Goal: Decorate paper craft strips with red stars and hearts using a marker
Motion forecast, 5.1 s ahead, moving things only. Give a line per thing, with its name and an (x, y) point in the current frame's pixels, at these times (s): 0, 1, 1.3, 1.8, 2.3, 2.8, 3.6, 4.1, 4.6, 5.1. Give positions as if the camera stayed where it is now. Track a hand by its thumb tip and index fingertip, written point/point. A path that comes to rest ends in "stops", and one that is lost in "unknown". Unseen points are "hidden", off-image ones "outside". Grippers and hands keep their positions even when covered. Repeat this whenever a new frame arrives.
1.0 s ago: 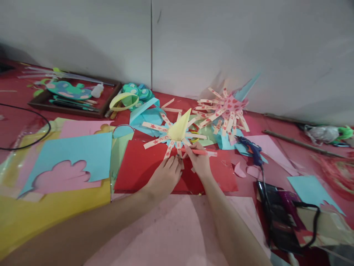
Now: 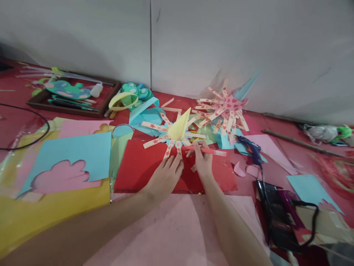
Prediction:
red marker: (206, 150) (200, 153) stops
left hand: (178, 171)/(182, 161) (175, 175)/(181, 170) stops
right hand: (194, 141)/(193, 146) (182, 148)/(188, 157) (185, 147)/(191, 156) (186, 148)/(192, 157) (182, 149)/(190, 158) (183, 148)/(189, 156) (185, 148)/(192, 157) (183, 149)/(190, 157) (183, 148)/(189, 157) (187, 147)/(193, 156)

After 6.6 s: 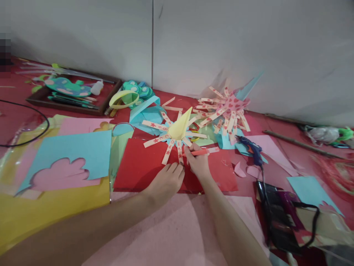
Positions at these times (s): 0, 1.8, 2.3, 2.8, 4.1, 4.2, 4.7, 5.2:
red marker: (201, 152) (203, 158) (201, 160) (195, 166) (198, 160) (198, 160) (194, 164) (193, 162)
left hand: (176, 175)/(182, 169) (178, 163)/(180, 153) (177, 162)/(177, 149) (175, 161)/(175, 147) (176, 167)/(177, 154) (175, 167)/(177, 153) (176, 167)/(177, 155) (176, 167)/(178, 156)
right hand: (185, 147)/(191, 156) (194, 148)/(197, 145) (190, 149)/(195, 146) (190, 148)/(189, 152) (193, 149)/(195, 147) (193, 149)/(195, 146) (184, 151)/(188, 149) (182, 149)/(185, 150)

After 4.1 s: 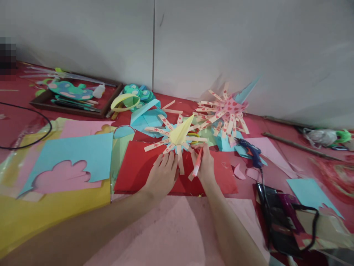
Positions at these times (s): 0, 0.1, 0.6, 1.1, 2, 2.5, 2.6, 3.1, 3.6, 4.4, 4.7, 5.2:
red marker: (198, 162) (198, 162) (194, 166) (193, 164) (209, 156) (202, 153) (201, 153) (198, 154) (199, 154) stops
right hand: (193, 151)/(195, 149) (193, 151)/(195, 148) (185, 153)/(188, 152) (182, 151)/(185, 152) (190, 145)/(194, 152) (188, 145)/(190, 150) (188, 146)/(191, 149) (185, 148)/(188, 152) (187, 147)/(190, 153) (187, 146)/(193, 156) stops

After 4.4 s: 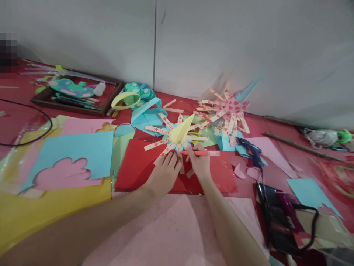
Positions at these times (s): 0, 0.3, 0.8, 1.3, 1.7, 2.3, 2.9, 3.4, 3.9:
left hand: (175, 168)/(179, 159) (176, 168)/(179, 159) (174, 167)/(179, 161) (175, 167)/(179, 160) (175, 169)/(179, 156) (182, 171)/(179, 154) (176, 162)/(180, 154) (178, 166)/(178, 166) (171, 173)/(179, 162)
right hand: (187, 145)/(193, 155) (186, 147)/(190, 154) (186, 146)/(192, 156) (191, 144)/(195, 154) (193, 143)/(194, 152) (195, 143)/(196, 152) (192, 143)/(191, 151) (193, 143)/(191, 151) (185, 148)/(192, 157)

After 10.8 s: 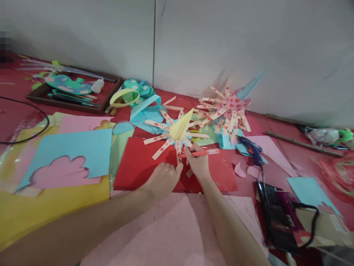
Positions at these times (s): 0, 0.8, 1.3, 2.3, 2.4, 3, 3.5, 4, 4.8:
red marker: (200, 153) (201, 152) (202, 153) (211, 157) (208, 161) (194, 159) (200, 157) (201, 158) (199, 161)
left hand: (172, 172)/(179, 161) (170, 173)/(179, 161) (171, 172)/(179, 161) (172, 173)/(179, 162) (173, 173)/(179, 163) (169, 172)/(179, 161) (171, 172)/(179, 162) (180, 169)/(185, 159) (181, 167)/(183, 157)
right hand: (185, 146)/(191, 157) (187, 147)/(194, 155) (187, 146)/(193, 156) (200, 141)/(196, 144) (203, 142)/(198, 140) (192, 149)/(190, 145) (192, 145)/(195, 142) (193, 145)/(196, 142) (192, 149)/(195, 146)

